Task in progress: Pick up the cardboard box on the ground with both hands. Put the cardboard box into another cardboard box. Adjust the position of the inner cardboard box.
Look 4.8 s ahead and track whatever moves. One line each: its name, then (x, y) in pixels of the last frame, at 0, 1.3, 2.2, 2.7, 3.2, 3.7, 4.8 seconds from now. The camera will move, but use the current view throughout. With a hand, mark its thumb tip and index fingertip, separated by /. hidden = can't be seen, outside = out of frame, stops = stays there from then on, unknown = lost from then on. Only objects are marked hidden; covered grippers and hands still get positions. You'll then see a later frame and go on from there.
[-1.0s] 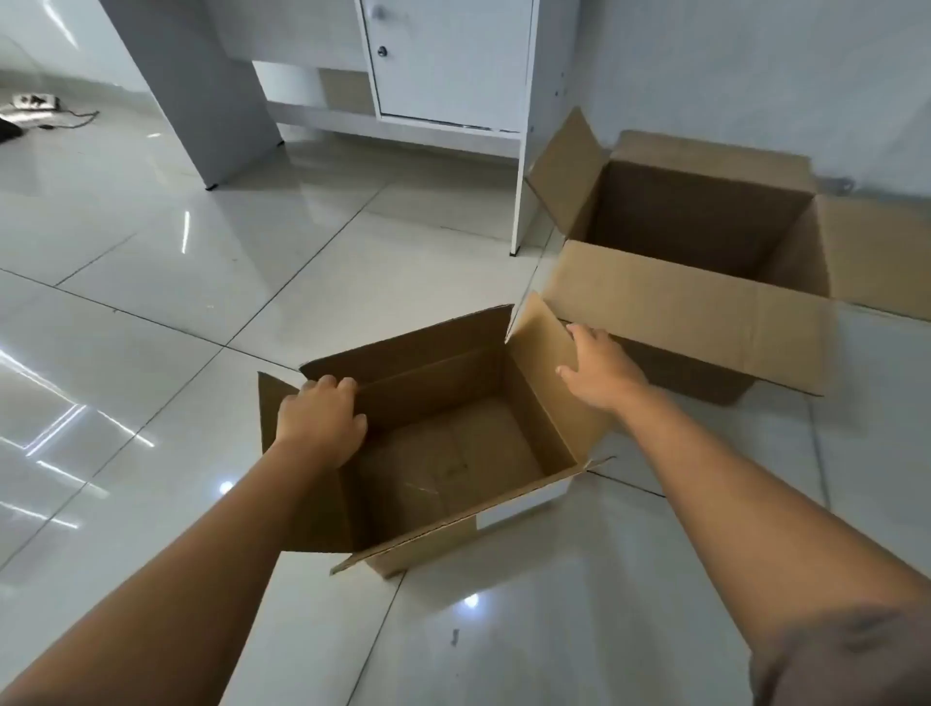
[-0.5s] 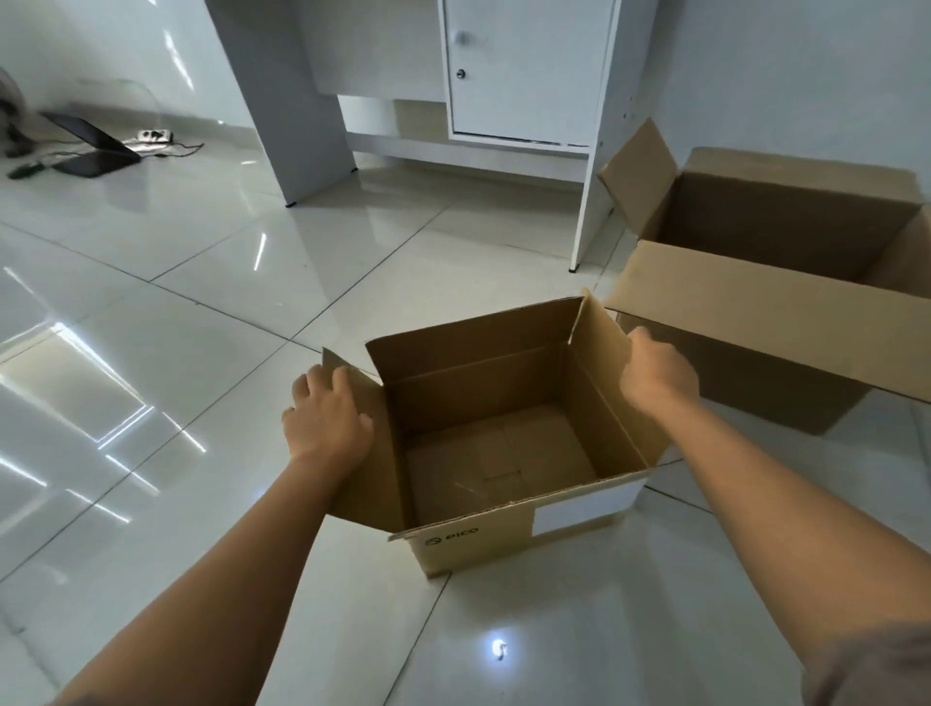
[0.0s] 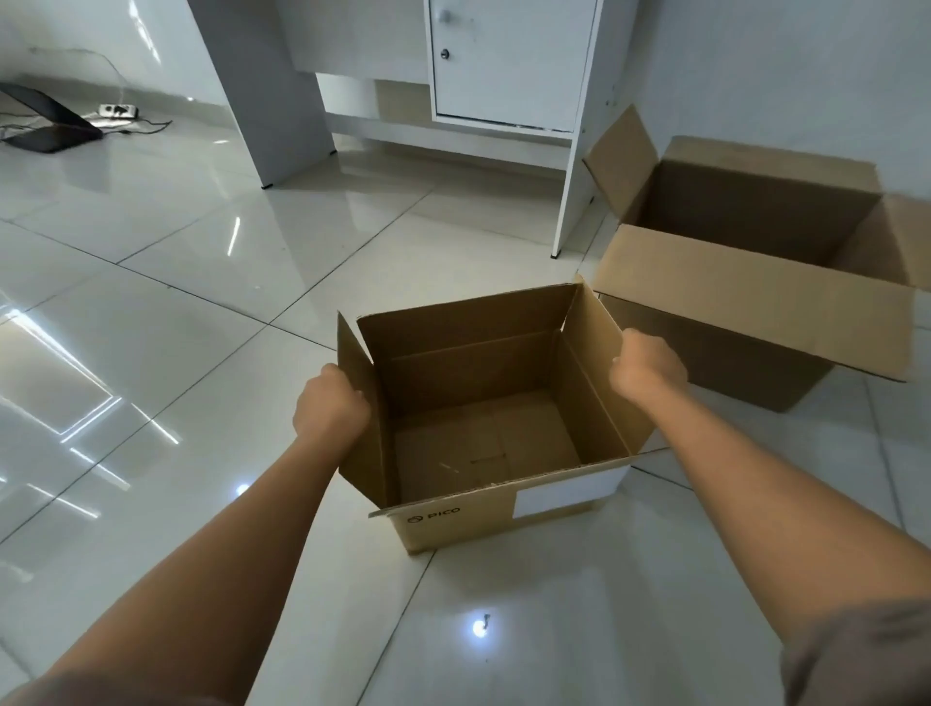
small cardboard box with white label: (487, 422) outside (891, 16) (802, 151) (751, 209) (746, 208) (742, 196)
large plain cardboard box: (751, 274) (751, 274) (751, 274) (751, 274) (751, 274) (751, 274) (651, 396)
left hand: (353, 391)/(335, 385) outside outside/(725, 1) (696, 114)/(681, 122) (653, 175)/(638, 171) (642, 180)/(637, 171) (689, 237)/(666, 207)
right hand: (626, 361)/(628, 349) outside outside outside (893, 240)/(911, 241) (892, 244)/(900, 241) (798, 258)/(848, 258)

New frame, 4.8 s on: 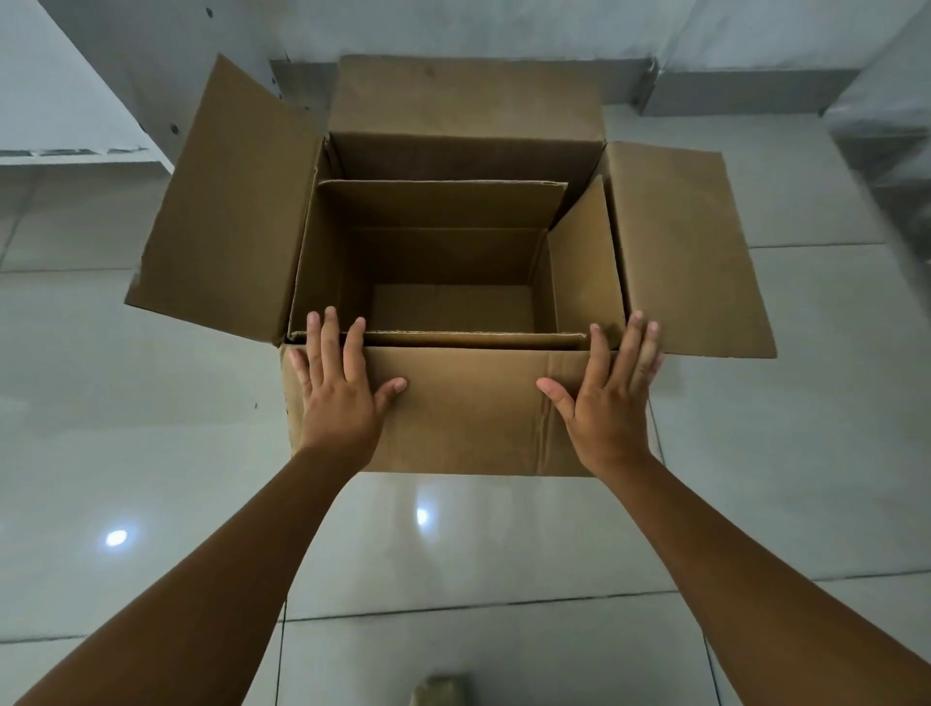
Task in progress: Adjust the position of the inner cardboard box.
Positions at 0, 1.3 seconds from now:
small cardboard box with white label: (451, 274) (359, 91)
large plain cardboard box: (468, 371) (365, 156)
left hand: (400, 371)/(354, 316) (308, 169)/(271, 130)
right hand: (540, 373)/(596, 334) (424, 166)/(467, 129)

